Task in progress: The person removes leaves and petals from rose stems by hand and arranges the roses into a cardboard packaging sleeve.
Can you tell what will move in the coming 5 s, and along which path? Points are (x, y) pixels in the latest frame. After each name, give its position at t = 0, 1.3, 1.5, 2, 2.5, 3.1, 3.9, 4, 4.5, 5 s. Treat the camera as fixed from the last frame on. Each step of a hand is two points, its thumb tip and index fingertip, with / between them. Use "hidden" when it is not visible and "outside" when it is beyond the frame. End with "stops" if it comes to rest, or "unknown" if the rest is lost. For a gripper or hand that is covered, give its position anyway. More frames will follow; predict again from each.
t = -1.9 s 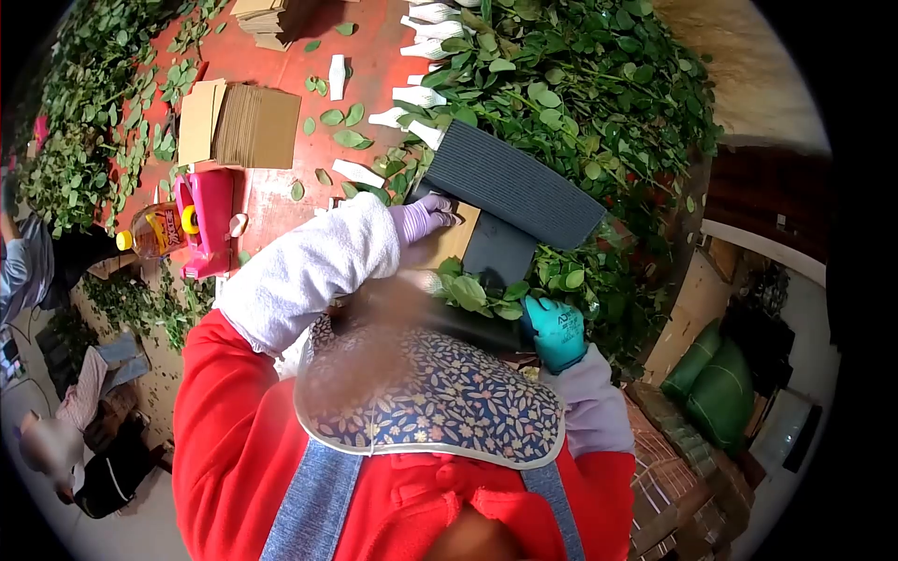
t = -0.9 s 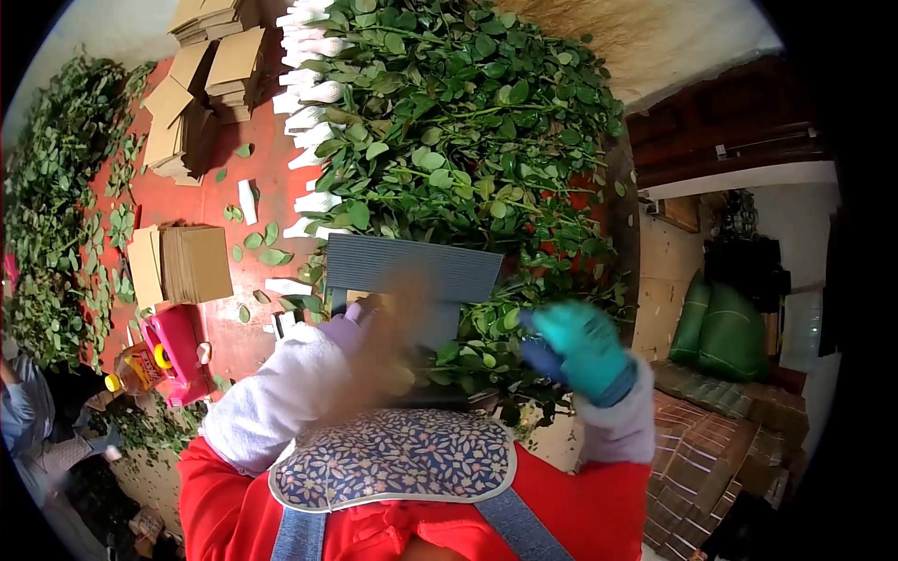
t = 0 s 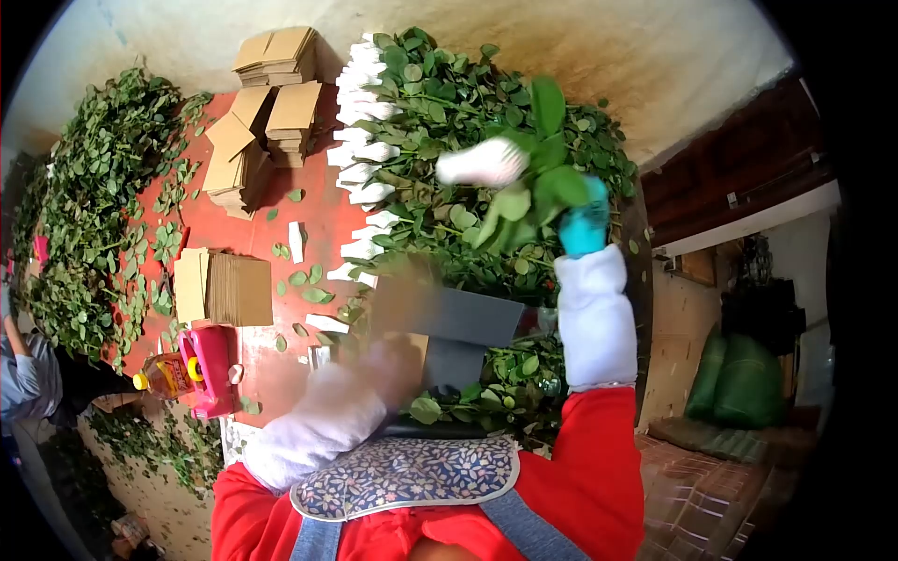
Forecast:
peach rose with leafy stem: (533, 182) (470, 388) (447, 395) (438, 392) (446, 399) (454, 395) hidden hidden hidden hidden
peach rose with leafy stem: hidden hidden hidden hidden hidden (486, 185) (513, 373) (533, 353) (477, 373) (441, 397)
white foam bud net: hidden hidden hidden hidden hidden hidden (407, 373) (426, 272) hidden hidden
left hand: (403, 407)/(409, 355) (390, 406)/(407, 373) (394, 405)/(410, 371) (394, 407)/(408, 374) (408, 393)/(418, 380) (401, 405)/(411, 391) (408, 407)/(422, 389) (410, 404)/(424, 387) (385, 425)/(397, 408) (383, 427)/(396, 408)
right hand: (554, 197)/(548, 176) (520, 405)/(514, 394) (488, 398)/(479, 369) (438, 398)/(421, 391) (451, 416)/(435, 403) (501, 198)/(492, 189) (567, 391)/(566, 373) (564, 408)/(563, 389) (529, 390)/(525, 380) (439, 413)/(421, 392)

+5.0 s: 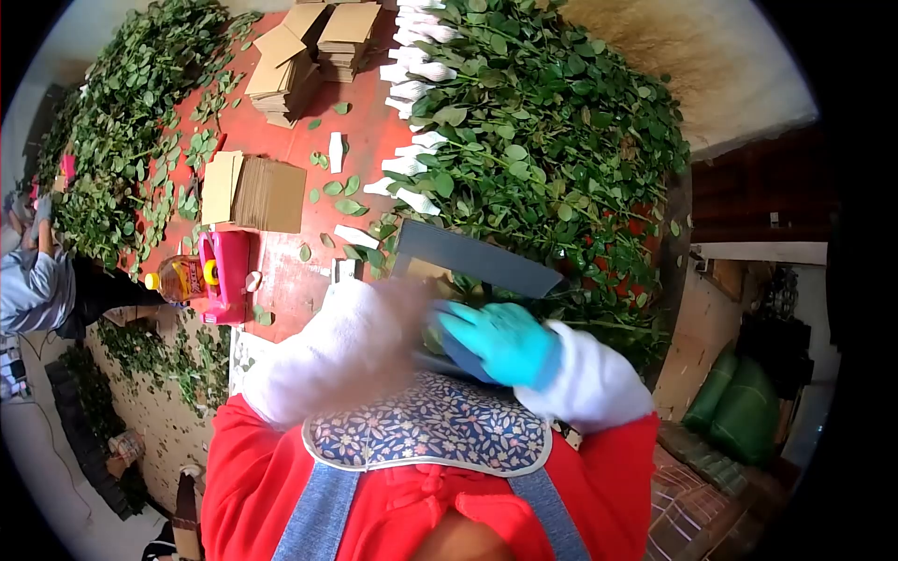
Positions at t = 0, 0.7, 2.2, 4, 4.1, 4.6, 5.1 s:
pink rose with leafy stem: hidden hidden hidden hidden hidden (509, 113) (788, 266)
white foam bud net: hidden hidden hidden hidden hidden (445, 108) (482, 85)
left hand: (400, 349)/(417, 330) (414, 324)/(431, 305) (401, 343)/(416, 323) (422, 296)/(439, 271) (425, 295)/(442, 270) (433, 298)/(447, 274) (425, 306)/(440, 281)
right hand: (465, 337)/(450, 310) (512, 336)/(487, 307) (569, 315)/(562, 296) (579, 192)/(573, 181) (549, 124)/(544, 106) (519, 109)/(514, 97) unknown

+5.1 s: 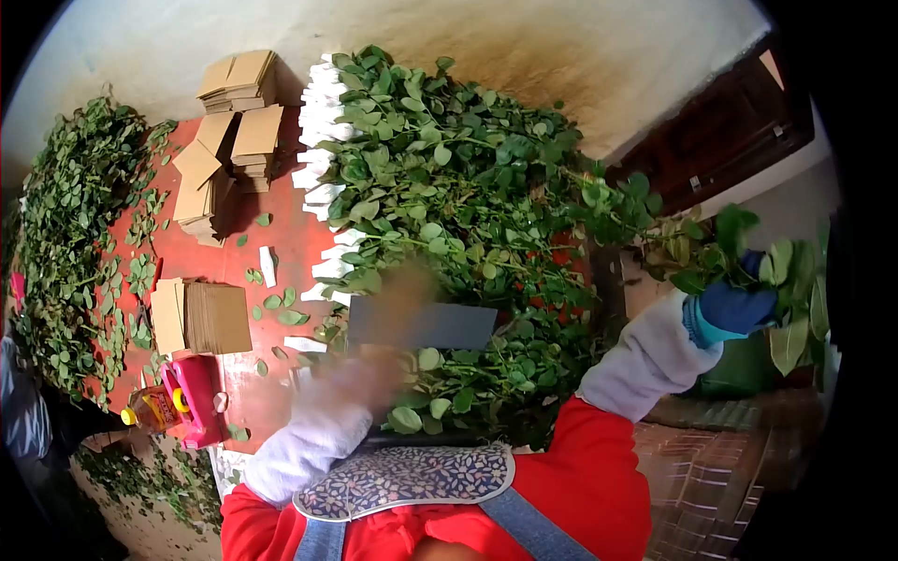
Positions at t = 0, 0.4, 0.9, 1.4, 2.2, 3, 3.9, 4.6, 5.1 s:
pink rose with leafy stem: (709, 250) (513, 194) (430, 369) (436, 353) (424, 362) (403, 356) stops
white foam bud net: (386, 188) (432, 160) (364, 369) (381, 347) (383, 353) hidden hidden hidden hidden
white foam bud net: hidden hidden hidden hidden hidden (367, 379) (338, 366) hidden hidden
white foam bud net: hidden hidden hidden hidden hidden (372, 396) (372, 396) (307, 406) hidden
left hand: (383, 396)/(391, 371) (384, 401)/(392, 377) (382, 415)/(388, 391) unknown
right hand: (749, 251)/(763, 241) (542, 218)/(534, 191) (457, 373)/(448, 360) (460, 367)/(449, 351) (421, 370)/(415, 351) (415, 366)/(409, 352) (411, 380)/(407, 368) (418, 398)/(405, 387) (402, 421)/(392, 411)

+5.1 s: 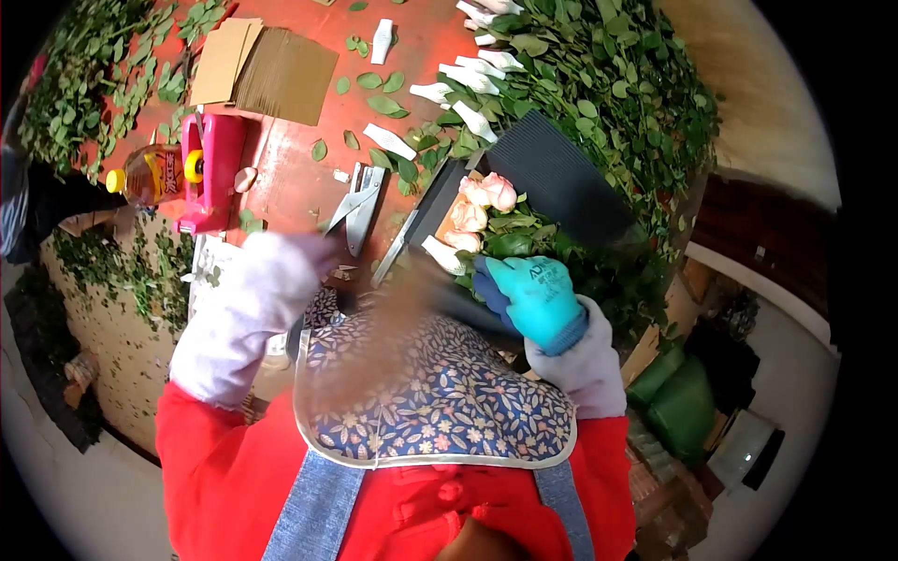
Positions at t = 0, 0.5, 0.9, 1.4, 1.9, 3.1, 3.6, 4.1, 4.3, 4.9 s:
peach rose with leafy stem: (491, 224) (491, 224) (491, 224) (491, 224) (491, 224) (492, 230) (487, 228) (488, 232) (489, 232) (472, 232)
left hand: (348, 251)/(345, 234) (403, 231)/(394, 225) (252, 287)/(256, 281) (423, 231)/(442, 217) (430, 235)/(446, 213) (446, 256)/(454, 239) (449, 268)/(468, 261) (442, 259)/(466, 254) stops
right hand: (494, 285)/(489, 268) (487, 280)/(488, 276) (488, 278)/(486, 275) (488, 280)/(488, 275) (486, 277)/(488, 276) (483, 253)/(488, 248) (498, 244)/(502, 229) (496, 243)/(501, 234) (493, 244)/(500, 239) (490, 250)/(485, 219)

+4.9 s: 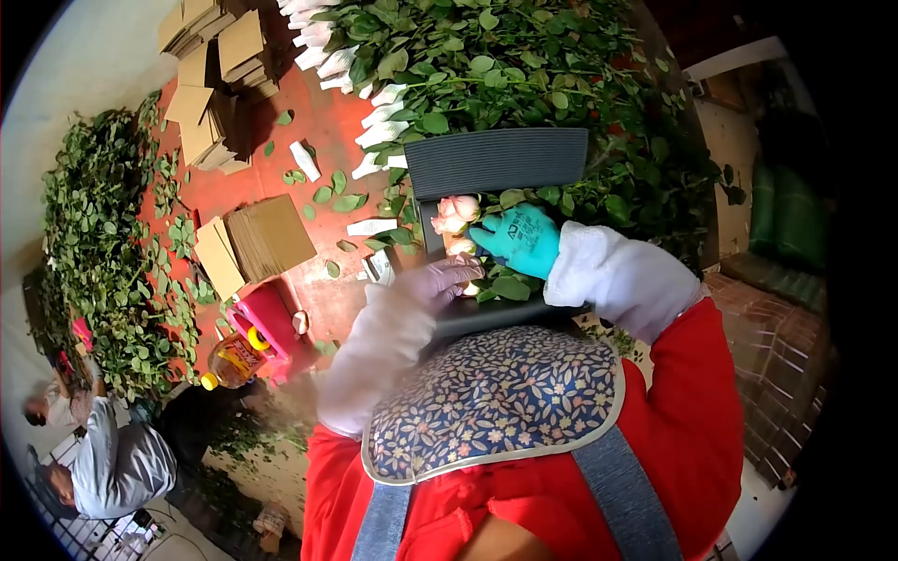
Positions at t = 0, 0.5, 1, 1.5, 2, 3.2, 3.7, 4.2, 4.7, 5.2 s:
peach rose with leafy stem: (477, 248) (530, 237) (537, 230) (742, 207) hidden (476, 71) stops
pink rose with leafy stem: (488, 205) (488, 205) (488, 205) (488, 205) (488, 205) (488, 205) (492, 215) (492, 218) (495, 230) (497, 229)
left hand: (462, 290)/(477, 276) (457, 290)/(468, 265) (478, 278)/(486, 247) (476, 269)/(476, 242) (473, 272)/(475, 244) (466, 288)/(486, 273) (463, 281)/(471, 259) (474, 285)/(479, 254) (470, 282)/(480, 255) (468, 283)/(480, 247)
right hand: (499, 253)/(475, 233) (525, 248)/(506, 229) (524, 249)/(501, 228) (698, 197)/(686, 181) unknown

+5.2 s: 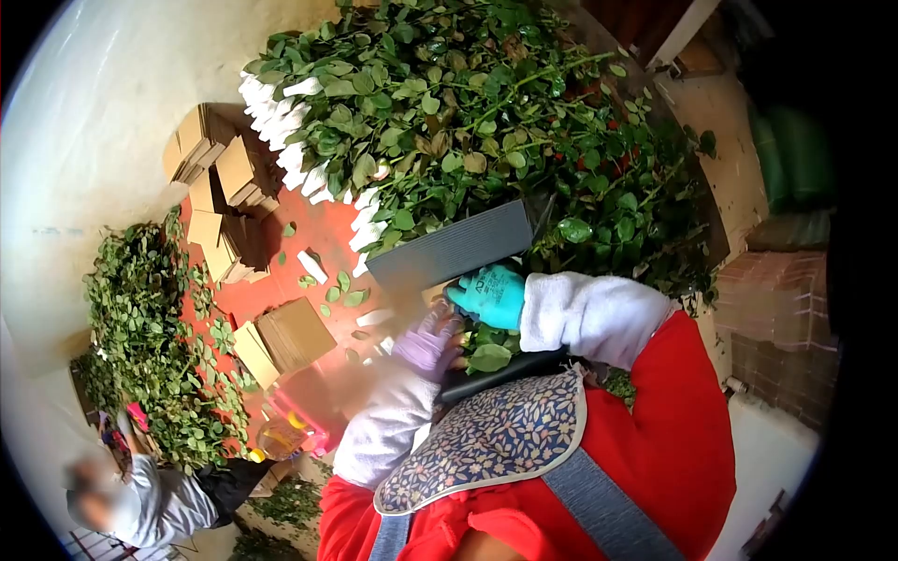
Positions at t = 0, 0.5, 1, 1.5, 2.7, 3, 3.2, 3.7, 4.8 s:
peach rose with leafy stem: (449, 149) (448, 138) (457, 125) (464, 223) (393, 245) stops
pale rose with leafy stem: hidden hidden hidden hidden (392, 26) (480, 275) (482, 295) (489, 258) (484, 280)
white foam bud net: hidden hidden hidden hidden (258, 64) (388, 349) (350, 393) (272, 361) (272, 361)
left hand: (455, 349)/(457, 318) (462, 355)/(458, 324) (467, 355)/(460, 325) (466, 358)/(460, 326) (455, 357)/(459, 331) (447, 353)/(446, 315) (424, 350)/(423, 331) (415, 363)/(408, 341) (458, 345)/(450, 306)
right hand: (466, 306)/(456, 291) (450, 139)/(437, 124) (482, 112)/(469, 107) (492, 220)/(480, 214) (509, 35)/(479, 20) (530, 252)/(510, 247) (539, 273)/(519, 264) (542, 246)/(532, 242) (547, 272)/(519, 254)

